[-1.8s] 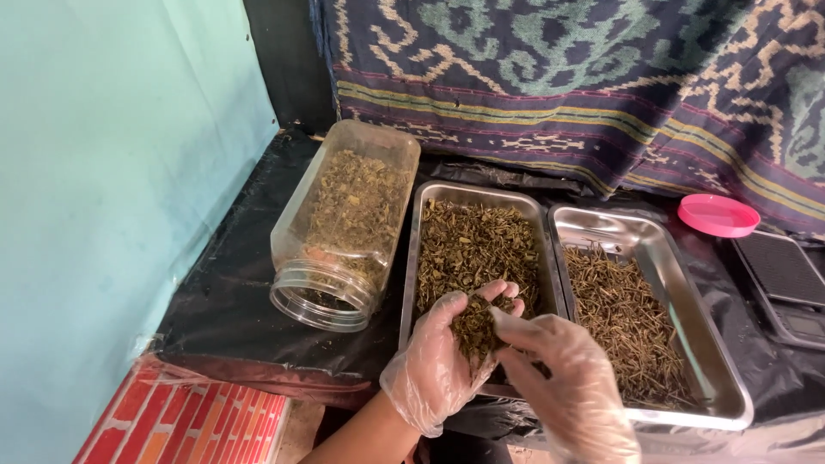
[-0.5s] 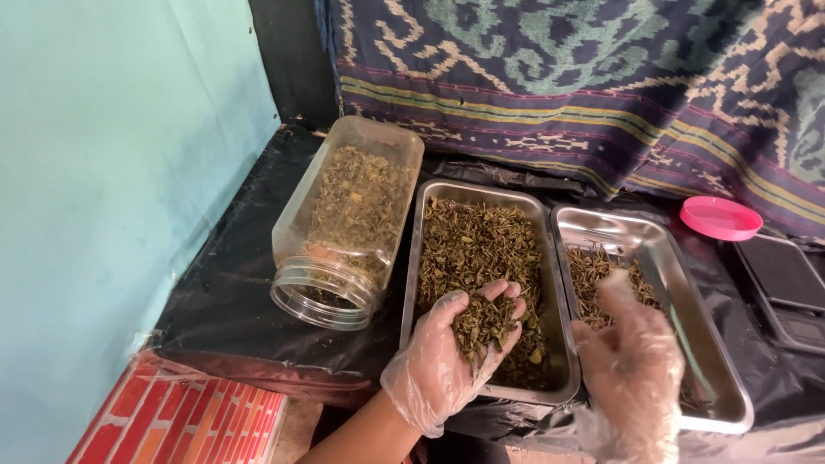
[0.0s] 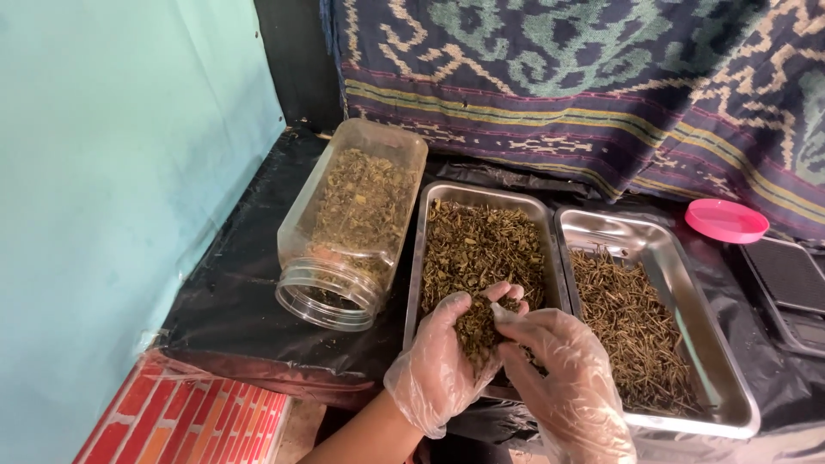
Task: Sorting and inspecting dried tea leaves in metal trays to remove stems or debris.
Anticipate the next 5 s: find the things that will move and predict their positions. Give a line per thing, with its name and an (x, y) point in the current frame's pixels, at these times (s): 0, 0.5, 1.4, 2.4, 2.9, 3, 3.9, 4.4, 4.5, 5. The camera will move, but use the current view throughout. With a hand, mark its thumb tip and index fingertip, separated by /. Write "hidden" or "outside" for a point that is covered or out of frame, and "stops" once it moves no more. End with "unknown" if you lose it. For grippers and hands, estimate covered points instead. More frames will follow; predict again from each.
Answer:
right hand: (502, 347)/(498, 323) (495, 339)/(490, 327) (627, 337)/(635, 313) (523, 328)/(503, 288) (516, 328)/(499, 296) (521, 312)/(500, 275) (484, 326)/(472, 292) (533, 298)/(531, 282) (556, 307)/(551, 301) (471, 367)/(476, 310)

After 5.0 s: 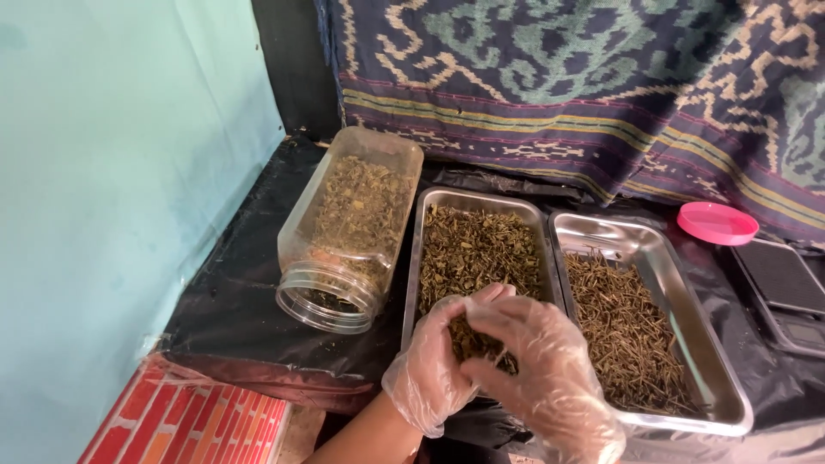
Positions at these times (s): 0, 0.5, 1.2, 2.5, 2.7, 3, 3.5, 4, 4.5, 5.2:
right hand: (466, 366)/(472, 310) (507, 311)/(491, 291) (481, 343)/(470, 309) (491, 349)/(489, 322) (490, 342)/(487, 329) (493, 341)/(486, 321) (490, 338)/(486, 322) (504, 330)/(494, 318) (627, 319)/(616, 300) (502, 335)/(507, 310)

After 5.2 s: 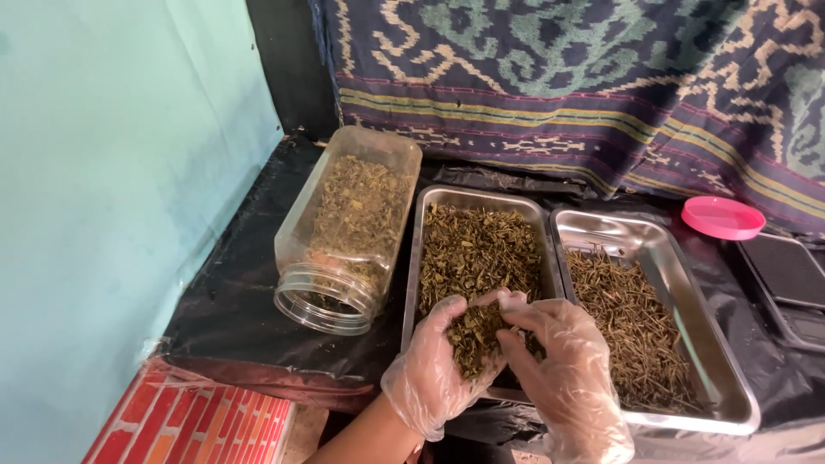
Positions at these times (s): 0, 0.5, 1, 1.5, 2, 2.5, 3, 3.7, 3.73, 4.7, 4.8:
right hand: (503, 335)/(508, 309) (512, 328)/(508, 319) (511, 329)/(490, 322) (508, 328)/(507, 315) (491, 328)/(501, 314) (517, 317)/(509, 314) (572, 316)/(575, 306) (519, 338)/(517, 307) (513, 339)/(512, 305) (496, 343)/(487, 316) (494, 340)/(487, 320)

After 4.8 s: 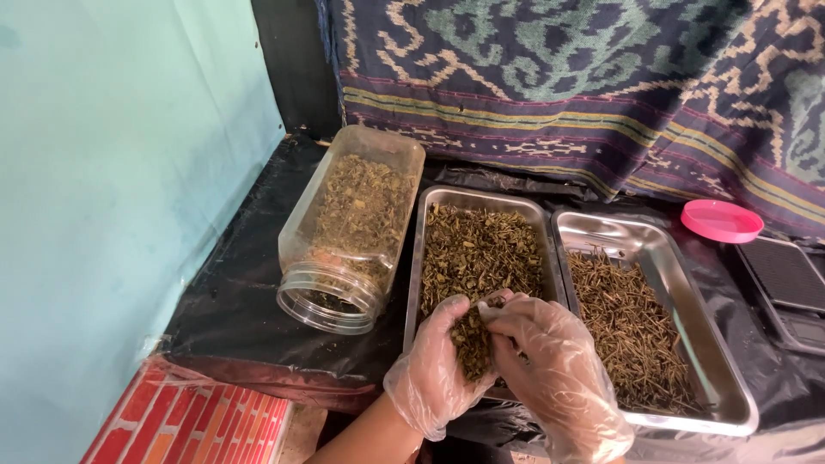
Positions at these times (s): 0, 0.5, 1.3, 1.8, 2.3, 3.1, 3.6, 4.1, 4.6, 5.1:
left hand: (467, 302)/(508, 294) (467, 302)/(506, 293) (468, 302)/(508, 291) (469, 302)/(505, 292) (468, 301)/(505, 291) (480, 310)/(503, 291) (462, 287)/(519, 305) (466, 304)/(501, 289) (468, 305)/(491, 311) (471, 305)/(500, 305)
right hand: (496, 339)/(488, 319) (562, 317)/(572, 299) (505, 338)/(496, 321) (508, 345)/(508, 329) (520, 341)/(521, 317) (542, 349)/(552, 312) (469, 340)/(464, 310) (534, 317)/(518, 300) (486, 344)/(475, 317) (506, 353)/(513, 297)

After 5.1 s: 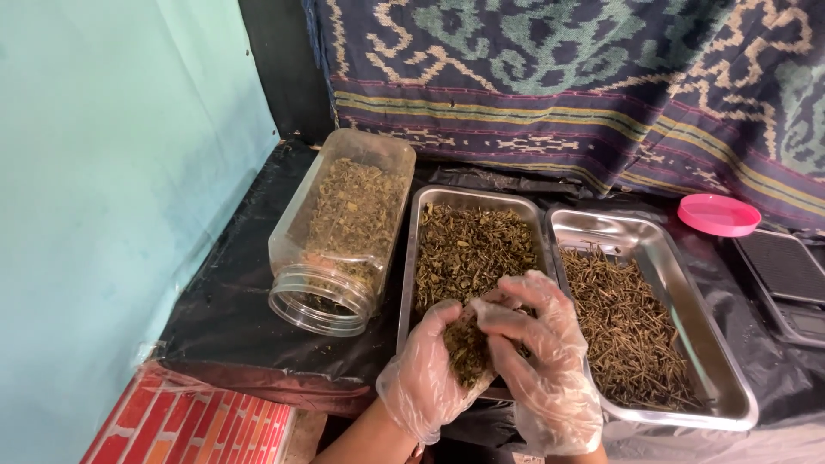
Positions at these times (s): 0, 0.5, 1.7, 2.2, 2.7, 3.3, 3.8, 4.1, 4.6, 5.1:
left hand: (461, 304)/(490, 304) (465, 308)/(480, 306) (460, 302)/(492, 293) (466, 306)/(497, 294) (463, 309)/(479, 303) (465, 302)/(473, 302) (467, 305)/(482, 304) (467, 308)/(502, 300) (464, 305)/(505, 298) (463, 307)/(499, 295)
right hand: (492, 351)/(498, 295) (474, 334)/(468, 320) (520, 315)/(519, 317) (626, 334)/(633, 312) (495, 324)/(474, 304) (491, 315)/(476, 299) (512, 311)/(501, 305) (592, 317)/(589, 306) (492, 345)/(485, 311) (489, 328)/(485, 321)

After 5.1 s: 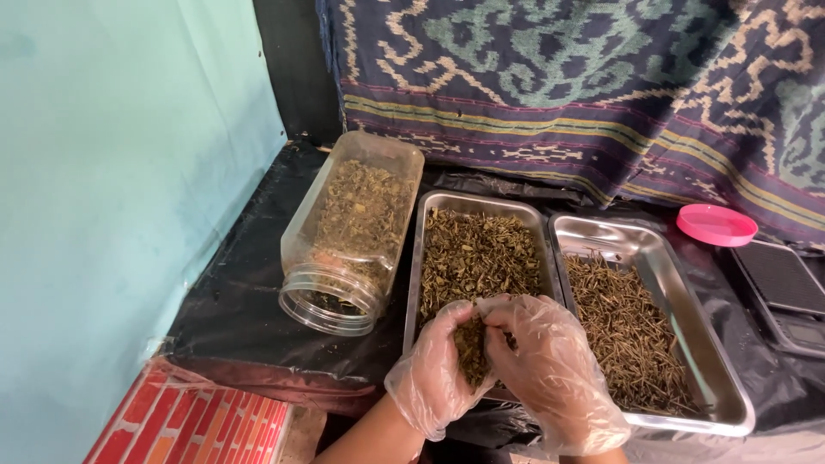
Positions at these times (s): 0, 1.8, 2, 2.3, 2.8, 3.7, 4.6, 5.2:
handful of dried tea leaves: (470, 347) (484, 340) (485, 341) (479, 340) (464, 345) (480, 327) stops
left hand: (470, 308)/(505, 297) (473, 304)/(502, 299) (506, 363)/(470, 310) (471, 307)/(502, 295) (465, 304)/(492, 290) (458, 299)/(497, 293) (461, 299)/(500, 290) (463, 300)/(504, 290)
right hand: (495, 329)/(491, 321) (528, 280)/(530, 272) (527, 320)/(508, 290) (514, 335)/(509, 293) (482, 353)/(473, 331) (512, 348)/(512, 319) (499, 350)/(493, 328) (502, 347)/(496, 328)

